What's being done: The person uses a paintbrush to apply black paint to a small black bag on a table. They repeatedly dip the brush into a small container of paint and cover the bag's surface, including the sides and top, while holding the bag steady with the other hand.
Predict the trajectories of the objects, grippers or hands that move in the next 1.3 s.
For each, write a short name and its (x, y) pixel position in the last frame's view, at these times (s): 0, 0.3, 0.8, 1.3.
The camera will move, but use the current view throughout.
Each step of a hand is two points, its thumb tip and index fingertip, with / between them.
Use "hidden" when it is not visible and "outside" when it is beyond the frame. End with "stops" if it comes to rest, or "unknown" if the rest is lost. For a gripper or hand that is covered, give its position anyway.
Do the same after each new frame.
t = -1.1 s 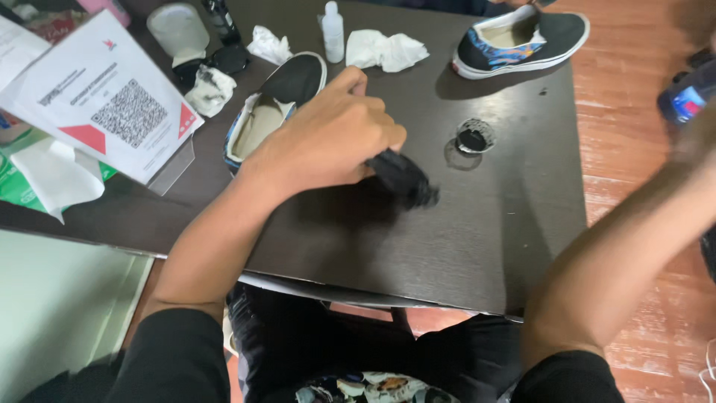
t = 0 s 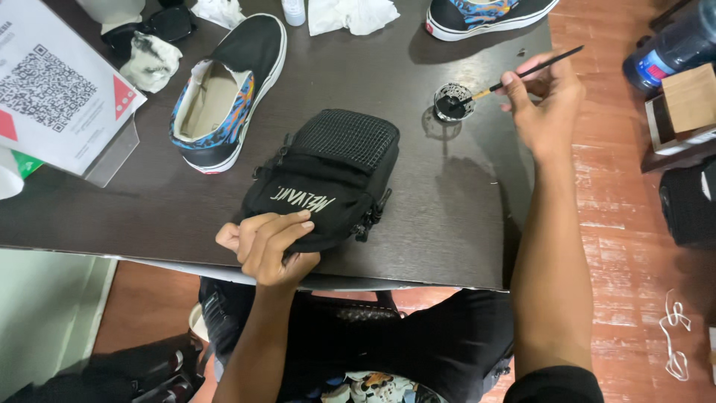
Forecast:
small black bag: (322, 179) (322, 177) (318, 174) (306, 182)
thin black paintbrush: (520, 75) (514, 76) (526, 73) (546, 179)
right hand: (506, 73)/(523, 71) (503, 73)/(519, 72) (522, 64)/(540, 63) (576, 183)/(577, 183)

